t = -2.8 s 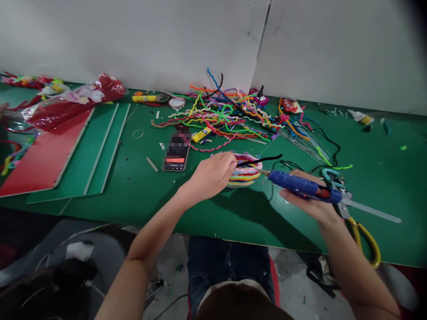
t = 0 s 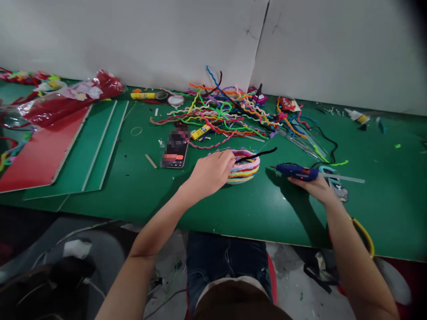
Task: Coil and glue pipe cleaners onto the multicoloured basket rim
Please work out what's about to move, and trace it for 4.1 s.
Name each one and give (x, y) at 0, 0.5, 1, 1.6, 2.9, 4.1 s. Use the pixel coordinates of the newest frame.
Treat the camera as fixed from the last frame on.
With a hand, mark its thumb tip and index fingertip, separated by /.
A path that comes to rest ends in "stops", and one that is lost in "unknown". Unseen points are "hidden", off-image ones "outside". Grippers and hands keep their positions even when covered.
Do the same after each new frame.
black pipe cleaner: (256, 156) (256, 159) (257, 164) (249, 166) (248, 163) (239, 166)
left hand: (232, 160)/(230, 164) (232, 163)/(230, 167) (236, 166)/(233, 170) (234, 169)/(232, 168) (237, 170)/(236, 159) (229, 165)/(233, 161)
right hand: (287, 178)/(290, 172) (329, 198)/(338, 200) (262, 165)/(264, 157) (250, 166)/(251, 170) (249, 164)/(255, 167) (239, 167)/(241, 173)

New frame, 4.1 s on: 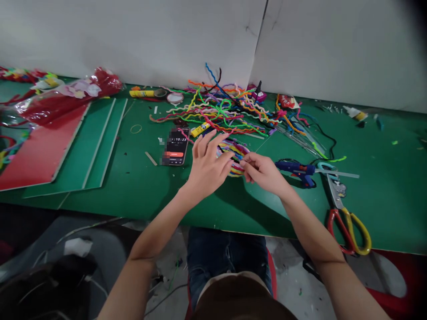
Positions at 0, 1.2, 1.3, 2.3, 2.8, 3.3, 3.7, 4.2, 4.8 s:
multicoloured pipe cleaner basket: (234, 158) (234, 158) (234, 158) (232, 159) (232, 159) (234, 173) (236, 179) (231, 176) (237, 173)
black pipe cleaner: (240, 162) hidden hidden hidden hidden (241, 167) (240, 167) (231, 165) (245, 165)
left hand: (229, 161)/(233, 157) (234, 167)/(229, 171) (233, 167)/(229, 171) (229, 166)/(229, 165) (232, 165)/(230, 168) (231, 168)/(231, 171) (230, 177)/(229, 173) (225, 175)/(223, 173) (227, 165)/(229, 168)
right hand: (240, 162)/(241, 169) (238, 168)/(236, 172) (238, 168)/(235, 172) (241, 167)/(241, 173) (239, 166)/(238, 171) (246, 170)/(245, 165) (252, 166)/(249, 166) (245, 160)/(244, 157) (299, 188)/(315, 202)

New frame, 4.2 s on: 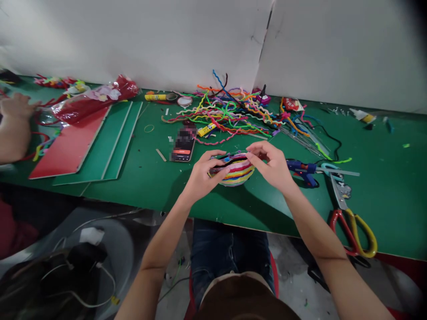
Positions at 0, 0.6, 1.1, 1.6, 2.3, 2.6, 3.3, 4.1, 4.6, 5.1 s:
blue hot glue gun: (300, 168) (300, 168) (292, 167) (289, 168) (284, 169) (283, 168) (302, 173) (294, 168) stops
multicoloured pipe cleaner basket: (234, 170) (239, 167) (241, 162) (240, 161) (239, 161) (238, 161) (239, 161) (240, 163) (235, 165) (235, 165)
black pipe cleaner: (234, 160) (246, 160) (249, 158) (250, 155) (249, 155) (249, 155) (248, 154) (249, 158) (235, 160) (228, 161)
left hand: (228, 169)/(227, 168) (230, 160)/(232, 163) (232, 159)/(233, 163) (233, 159)/(233, 162) (233, 159)/(233, 163) (233, 159)/(233, 164) (232, 159)/(233, 163) (235, 163)/(237, 165) (232, 163)/(233, 161) (231, 164)/(230, 154)
right hand: (246, 155)/(246, 153) (299, 185)/(315, 199) (286, 174)/(293, 176) unknown

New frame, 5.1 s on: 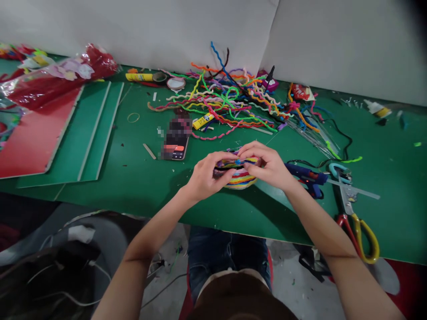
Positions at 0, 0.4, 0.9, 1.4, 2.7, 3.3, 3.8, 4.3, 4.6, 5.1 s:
blue hot glue gun: (307, 174) (307, 174) (307, 174) (307, 174) (307, 174) (307, 174) (306, 174) (284, 177) (281, 173) (283, 171)
multicoloured pipe cleaner basket: (238, 171) (234, 171) (230, 171) (229, 170) (230, 166) (231, 162) (229, 161) (228, 155) stops
black pipe cleaner: (230, 166) (234, 166) (230, 164) (228, 162) (232, 167) (230, 158) (228, 161) (228, 154) stops
left hand: (233, 170)/(233, 158) (221, 170)/(222, 155) (224, 170)/(229, 163) (231, 171)/(232, 163) (228, 170)/(228, 173) (223, 159)/(224, 160) (218, 163)/(220, 164) (223, 160)/(223, 162) stops
right hand: (243, 164)/(238, 163) (246, 170)/(244, 163) (237, 171)/(237, 173) (236, 169)/(236, 171) (240, 169)/(236, 168) (307, 200)/(326, 205) (292, 176)/(297, 177) (258, 177)/(266, 177) (257, 175)/(264, 177) (259, 172)/(266, 171)

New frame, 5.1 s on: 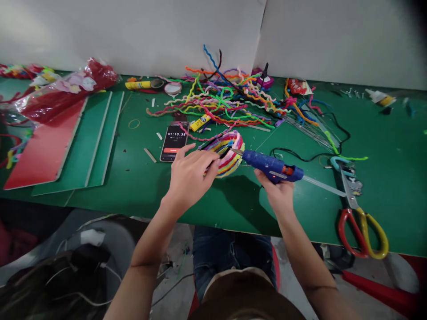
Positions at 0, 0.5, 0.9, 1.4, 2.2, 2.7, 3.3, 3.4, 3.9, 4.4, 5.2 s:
blue hot glue gun: (272, 166) (276, 163) (294, 167) (290, 172) stops
multicoloured pipe cleaner basket: (223, 155) (224, 155) (223, 157) (219, 159) (217, 162) (218, 162) (219, 160) (219, 160) (219, 161) (217, 158) (217, 158)
black pipe cleaner: (223, 153) (225, 155) (226, 157) (220, 158) (218, 161) (220, 161) (220, 158) (220, 158) (220, 160) (214, 155) hidden
left hand: (216, 160)/(219, 163) (217, 161)/(221, 163) (217, 160)/(223, 161) (211, 163)/(215, 162) (213, 162)/(208, 161) (215, 161)/(210, 159) (213, 160)/(210, 156) (213, 160)/(211, 157) (216, 163)/(213, 157) (214, 167)/(212, 149) (220, 165)/(222, 153)
right hand: (255, 170)/(262, 168) (258, 167)/(264, 167) (284, 171)/(291, 176) (293, 218)/(299, 206) (229, 166)/(220, 155) (227, 166)/(220, 157) (226, 165)/(219, 155) (227, 166)/(219, 155) (227, 163)/(220, 149) (225, 159)/(221, 144) (224, 148)/(223, 153)

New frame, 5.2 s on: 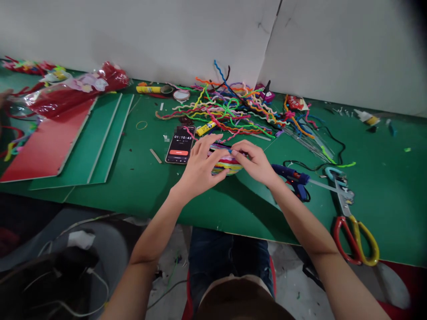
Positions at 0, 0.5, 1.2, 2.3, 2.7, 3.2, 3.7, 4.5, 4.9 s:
multicoloured pipe cleaner basket: (224, 161) (225, 160) (225, 159) (226, 156) (227, 159) (226, 158) (228, 158) (237, 156) (234, 152)
left hand: (226, 168)/(229, 157) (230, 164)/(227, 156) (226, 158)/(225, 156) (221, 153)/(222, 150) (223, 156)/(226, 150) (237, 171)/(226, 150) (235, 168)/(229, 151) (239, 158)/(230, 162) (236, 161)/(228, 160)
right hand: (232, 152)/(230, 157) (231, 150)/(230, 156) (228, 151)/(227, 158) (224, 144)/(223, 152) (227, 145)/(224, 151) (228, 145)/(228, 151) (230, 144)/(231, 152) (245, 116)/(244, 116) (233, 116)/(235, 114)

